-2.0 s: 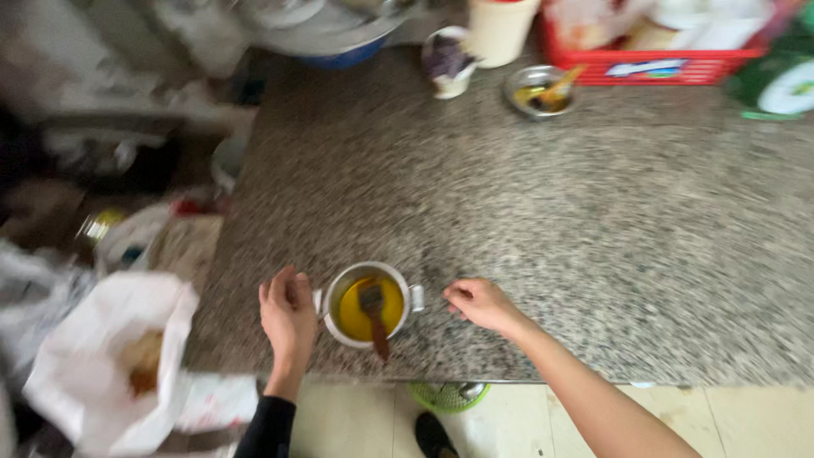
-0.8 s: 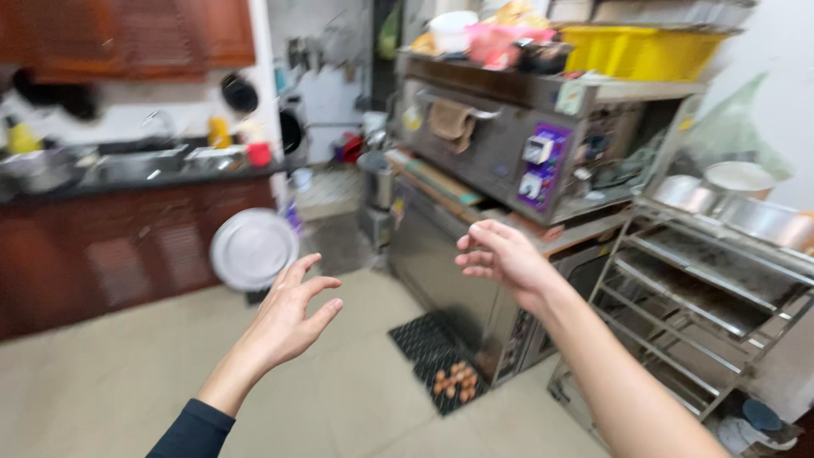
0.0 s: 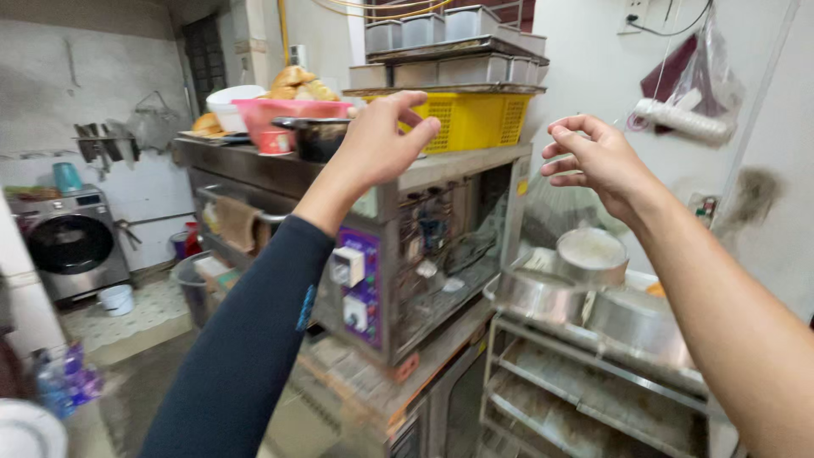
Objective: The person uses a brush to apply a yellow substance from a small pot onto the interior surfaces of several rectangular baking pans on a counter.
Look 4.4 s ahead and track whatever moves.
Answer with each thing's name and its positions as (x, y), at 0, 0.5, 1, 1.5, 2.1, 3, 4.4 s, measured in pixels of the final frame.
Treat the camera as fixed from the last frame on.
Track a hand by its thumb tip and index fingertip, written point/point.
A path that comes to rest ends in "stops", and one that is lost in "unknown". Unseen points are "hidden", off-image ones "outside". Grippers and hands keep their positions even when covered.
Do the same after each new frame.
large stained metal baking tray: (455, 53) (455, 53) (448, 56) (445, 54) (427, 74) outside hidden
rectangular metal loaf pan: (471, 24) (471, 24) (460, 23) (446, 15) (375, 24) outside hidden
left hand: (432, 129)/(420, 100) (472, 47)/(456, 60) (449, 23)/(458, 39) (423, 24)/(422, 29) (302, 46)/(313, 53) unknown
right hand: (558, 130)/(553, 133) (556, 66)/(562, 59) (556, 66)/(548, 73) (531, 75)/(517, 84) (484, 49)/(458, 59) outside unknown

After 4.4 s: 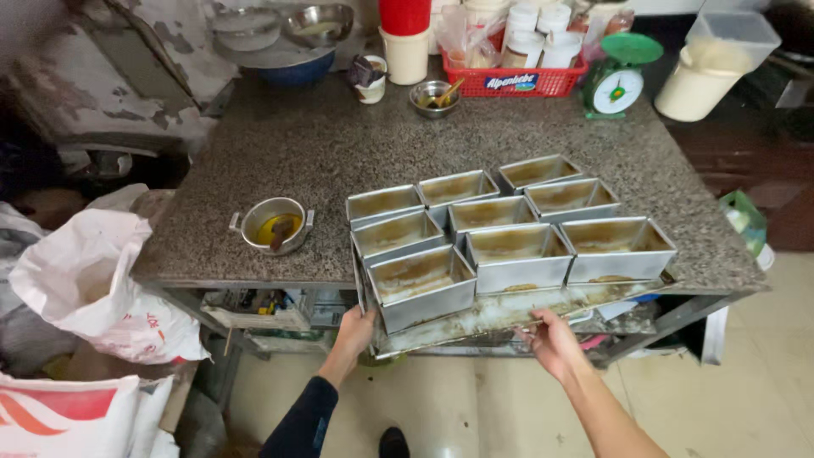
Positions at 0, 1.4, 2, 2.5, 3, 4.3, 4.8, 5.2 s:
small metal pot with two handles: (273, 225) (245, 203) (250, 213) (254, 215) (261, 215) (262, 208) (258, 203) (237, 194)
pastry brush with dark wooden handle: (280, 233) (280, 233) (280, 233) (281, 227) (243, 225) (244, 250) (234, 225) (225, 212)
large stained metal baking tray: (496, 270) (437, 214) stops
rectangular metal loaf pan: (422, 288) (376, 218) stops
left hand: (372, 309)/(375, 312) (211, 224)/(204, 222) (235, 226)/(224, 223) (274, 216)/(271, 196) (237, 204)/(238, 210) (241, 236)/(241, 236) (232, 211)/(232, 211) (222, 189)/(222, 207)
right hand: (534, 306)/(533, 307) (291, 204)/(304, 219) (298, 236)/(305, 256) (297, 239)/(307, 259) (299, 243)/(304, 261) (301, 240)/(301, 262) (301, 236)/(304, 262) (338, 202)/(342, 206)

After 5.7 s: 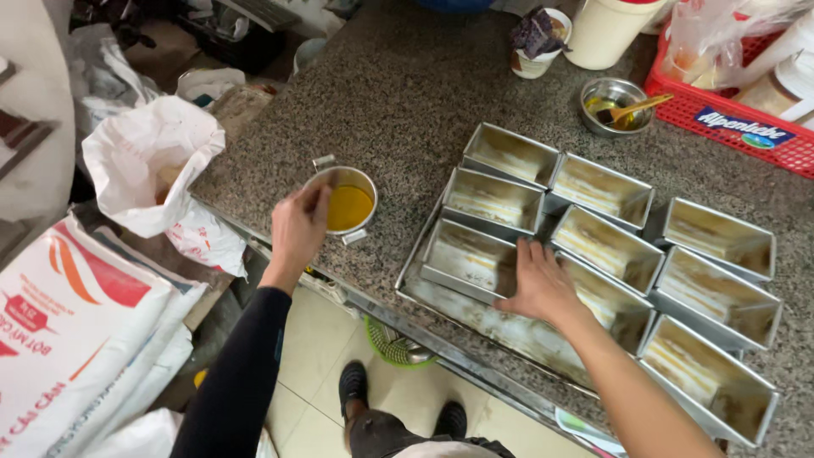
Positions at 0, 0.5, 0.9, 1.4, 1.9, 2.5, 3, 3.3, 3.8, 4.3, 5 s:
pastry brush with dark wooden handle: (313, 204) (349, 213) (365, 227) (377, 241) (381, 236) (409, 246) (382, 220) (412, 232) (390, 227) (375, 214) (366, 227)
rectangular metal loaf pan: (473, 261) (436, 209) (397, 216) (388, 215) (392, 220) (397, 207) (403, 203) (406, 200) (416, 201) (415, 200) (430, 218)
left hand: (323, 186)/(320, 182) (328, 212)/(343, 208) (376, 235)/(380, 226) (392, 241)/(393, 234) (396, 246)/(400, 239) (403, 256)/(403, 247) (392, 243)/(391, 232) (415, 253)/(418, 235) (404, 237)/(409, 229) (381, 224)/(380, 220) (389, 224)/(388, 215)
right hand: (493, 307)/(522, 236) (459, 267)/(507, 184) (416, 284)/(456, 204) (410, 285)/(451, 204) (410, 287)/(449, 201) (416, 279)/(462, 197) (420, 282)/(468, 199) (422, 275)/(476, 198) (427, 277)/(487, 196) (427, 274)/(481, 195) (447, 290)/(497, 194)

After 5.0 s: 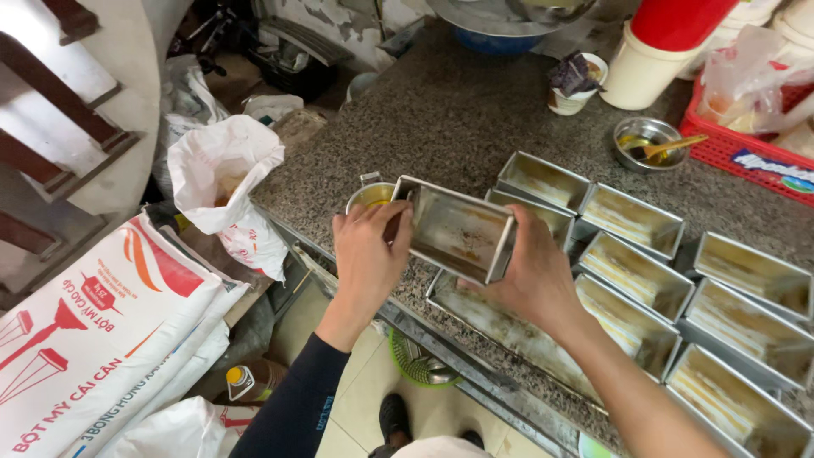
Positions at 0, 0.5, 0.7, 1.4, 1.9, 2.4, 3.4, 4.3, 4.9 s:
pastry brush with dark wooden handle: (396, 225) (444, 233) (438, 236) (431, 227) (430, 213) (496, 194) (551, 219) (543, 259) (343, 175)
rectangular metal loaf pan: (452, 229) (456, 233) (470, 225) (451, 221) (470, 203) (484, 158) (556, 154) (541, 162) (514, 173)
left hand: (418, 218)/(418, 211) (453, 226)/(449, 218) (452, 237)/(451, 230) (441, 218)/(442, 213) (443, 207)/(442, 207) (515, 201)/(509, 179) (559, 253)/(562, 231) (552, 262)/(557, 236) (345, 169)/(347, 167)
right hand: (464, 287)/(516, 202) (485, 285)/(511, 189) (496, 280)/(524, 184) (494, 273)/(511, 183) (505, 258)/(512, 181) (489, 218)/(568, 171) (547, 209)/(634, 206) (527, 221)/(615, 201) (504, 226)/(582, 188)

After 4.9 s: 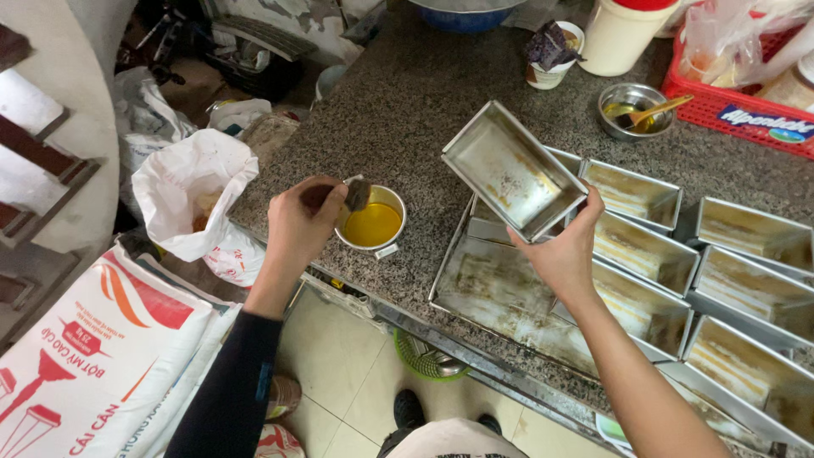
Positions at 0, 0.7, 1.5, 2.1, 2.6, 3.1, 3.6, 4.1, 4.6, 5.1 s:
pastry brush with dark wooden handle: (337, 196) (350, 208) (466, 237) (615, 262) (632, 244) (612, 225) (598, 236) (600, 212) (592, 240) (586, 232)
rectangular metal loaf pan: (514, 172) (481, 203) (479, 186) (605, 170) (628, 182) (657, 177) (666, 183) (652, 175) (660, 171) (609, 170)
left hand: (338, 190)/(339, 187) (360, 200)/(347, 209) (468, 242)/(484, 220) (592, 278)/(623, 265) (627, 254)/(659, 238) (613, 240)/(639, 220) (592, 246)/(613, 224) (588, 209)/(602, 195) (585, 239)/(596, 226) (585, 243)/(604, 218)
right hand: (509, 227)/(587, 181) (481, 253)/(551, 207) (521, 247)/(535, 179) (643, 243)/(686, 184) (669, 250)/(726, 202) (693, 248)/(755, 195) (701, 251)/(763, 205) (685, 252)/(746, 204) (687, 241)/(744, 189) (639, 244)/(688, 189)

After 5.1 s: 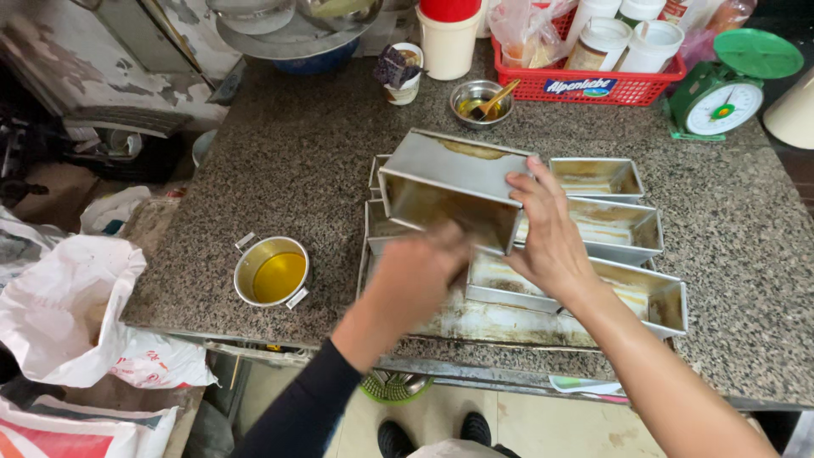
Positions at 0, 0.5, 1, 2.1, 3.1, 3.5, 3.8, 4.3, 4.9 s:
pastry brush with dark wooden handle: (453, 249) (420, 247) (422, 255) (420, 232) (446, 237) (451, 251) (292, 285) (239, 294) (260, 272)
rectangular metal loaf pan: (457, 190) (454, 189) (466, 183) (452, 189) (421, 190) (416, 188) (412, 193) (376, 237) (385, 249)
left hand: (455, 260)/(464, 233) (429, 253)/(436, 226) (440, 259)/(450, 236) (408, 259)/(428, 221) (441, 255)/(462, 229) (444, 266)/(459, 249) (314, 280)/(315, 253) (245, 290)/(242, 291) (267, 266)/(261, 275)
right hand: (506, 245)/(514, 193) (503, 248)/(504, 197) (509, 240)/(514, 193) (500, 240)/(515, 192) (472, 242)/(487, 189) (461, 238)/(479, 184) (434, 241)/(474, 165) (396, 270)/(425, 210) (396, 279)/(435, 229)

